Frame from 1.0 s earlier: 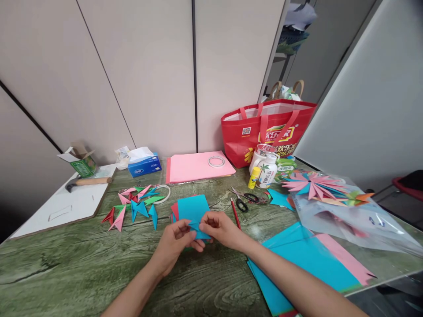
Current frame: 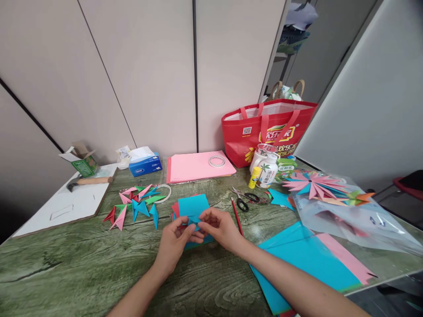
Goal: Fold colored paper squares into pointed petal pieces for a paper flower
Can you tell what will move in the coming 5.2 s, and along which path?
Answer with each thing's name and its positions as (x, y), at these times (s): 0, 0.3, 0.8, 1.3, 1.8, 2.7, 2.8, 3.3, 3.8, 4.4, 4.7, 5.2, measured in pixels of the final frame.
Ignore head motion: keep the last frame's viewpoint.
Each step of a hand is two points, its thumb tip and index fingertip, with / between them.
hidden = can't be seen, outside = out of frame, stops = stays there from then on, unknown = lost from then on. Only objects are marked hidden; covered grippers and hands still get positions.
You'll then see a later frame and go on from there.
blue folded paper petal: (195, 224) (195, 226) (198, 226) (197, 226) (198, 227) (201, 226) (201, 227) (199, 228) (200, 231) (199, 229) (199, 226) (198, 224)
left hand: (200, 225)/(194, 223) (201, 228)/(193, 228) (200, 226)/(198, 231) (197, 223)/(199, 236) (199, 225)/(198, 237) (202, 228)/(198, 240) (202, 228)/(198, 240) (199, 227)/(198, 232) (200, 228)/(197, 234) (199, 228)/(198, 230) (200, 231)/(197, 230) (199, 227)/(194, 226)

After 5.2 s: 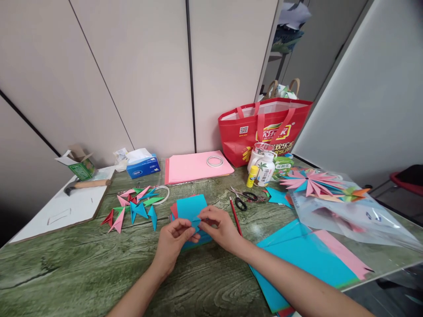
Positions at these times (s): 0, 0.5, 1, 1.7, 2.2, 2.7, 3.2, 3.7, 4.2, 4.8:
left hand: (197, 228)/(192, 226) (198, 227)/(193, 226) (198, 231)/(198, 222) (194, 228)/(193, 225) (195, 231)/(196, 225) (200, 236)/(200, 224) (197, 235)/(202, 222) (197, 232)/(203, 224) (198, 232)/(203, 233) (201, 236)/(204, 237)
right hand: (198, 224)/(196, 223) (194, 232)/(195, 225) (199, 222)/(199, 211) (198, 228)/(198, 222) (197, 230)/(198, 228) (199, 228)/(199, 222) (197, 233)/(196, 227) (197, 232)/(198, 226) (198, 231)/(200, 228) (195, 233)/(199, 236)

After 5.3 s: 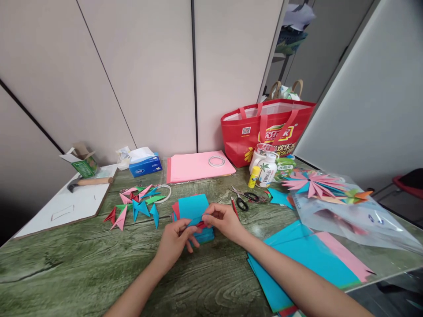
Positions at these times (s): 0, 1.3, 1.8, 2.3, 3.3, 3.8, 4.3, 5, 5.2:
blue folded paper petal: (196, 222) (198, 223) (155, 199) (137, 210) stops
left hand: (200, 226)/(199, 230) (202, 228)/(201, 240) (166, 202)/(171, 204) (180, 210)/(179, 208) (168, 208)/(168, 208) (172, 209)/(170, 208) (191, 218)/(188, 210) stops
right hand: (202, 219)/(205, 219) (201, 219)/(203, 220) (206, 213)/(205, 204) (203, 222)/(201, 213) (201, 225)/(198, 218) (205, 213)/(203, 216) (208, 211)/(204, 208) (221, 196)/(218, 204) (217, 200)/(212, 205)

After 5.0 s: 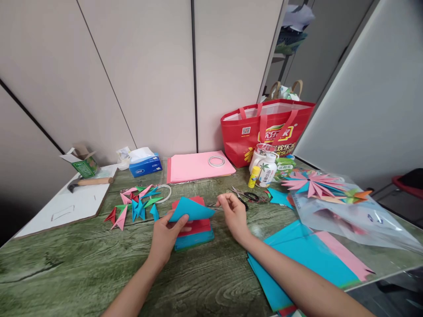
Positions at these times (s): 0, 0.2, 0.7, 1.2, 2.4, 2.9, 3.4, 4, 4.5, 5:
blue paper square: (192, 210) (192, 211) (189, 209) (188, 210) (196, 216) stops
right hand: (222, 197)/(218, 204) (217, 200)/(212, 205) (218, 199)/(218, 205) (201, 226)/(198, 217) (202, 218)/(201, 208) (202, 218)/(203, 208) (203, 218)/(206, 207) (203, 217)/(206, 211) stops

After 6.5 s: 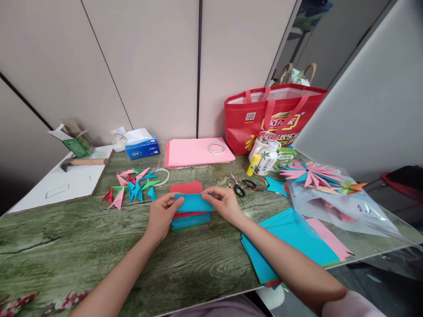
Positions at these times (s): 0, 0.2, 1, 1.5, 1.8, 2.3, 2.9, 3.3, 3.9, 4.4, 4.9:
left hand: (186, 200)/(185, 195) (189, 204)/(191, 191) (182, 199)/(188, 193) (182, 200)/(188, 194) (182, 200)/(187, 194) (183, 202)/(188, 193) (182, 199)/(184, 191) (184, 201)/(185, 193) (181, 201)/(181, 194) (185, 200)/(178, 185) (194, 208)/(189, 201)
right hand: (203, 196)/(202, 198) (201, 199)/(200, 202) (193, 211)/(193, 202) (194, 209)/(194, 205) (199, 204)/(197, 201) (201, 201)/(204, 204) (200, 201)/(200, 206) (190, 211)/(192, 218) (184, 220)/(190, 227) (199, 200)/(203, 208) (195, 207)/(200, 203)

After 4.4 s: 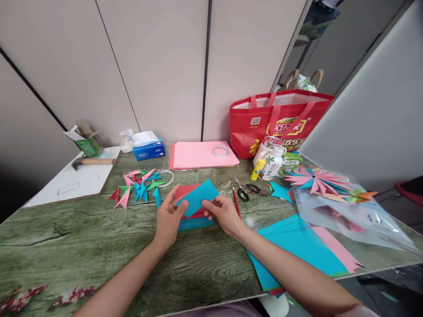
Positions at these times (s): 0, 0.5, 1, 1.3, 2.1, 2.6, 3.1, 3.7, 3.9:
blue paper square: (198, 198) (199, 200) (210, 188) (197, 197) (206, 199) (200, 210) (198, 205) stops
left hand: (189, 201)/(182, 186) (198, 210)/(193, 202) (183, 196)/(175, 186) (195, 206)/(193, 200) (185, 203)/(190, 191) (194, 205)/(194, 201) (190, 201)/(191, 196) (190, 201)/(190, 201) (190, 201)/(191, 200)
right hand: (203, 202)/(207, 210) (199, 209)/(204, 205) (206, 198)/(211, 195) (201, 205)/(206, 195) (207, 199)/(204, 192) (202, 207)/(196, 197) (203, 206)/(203, 197) stops

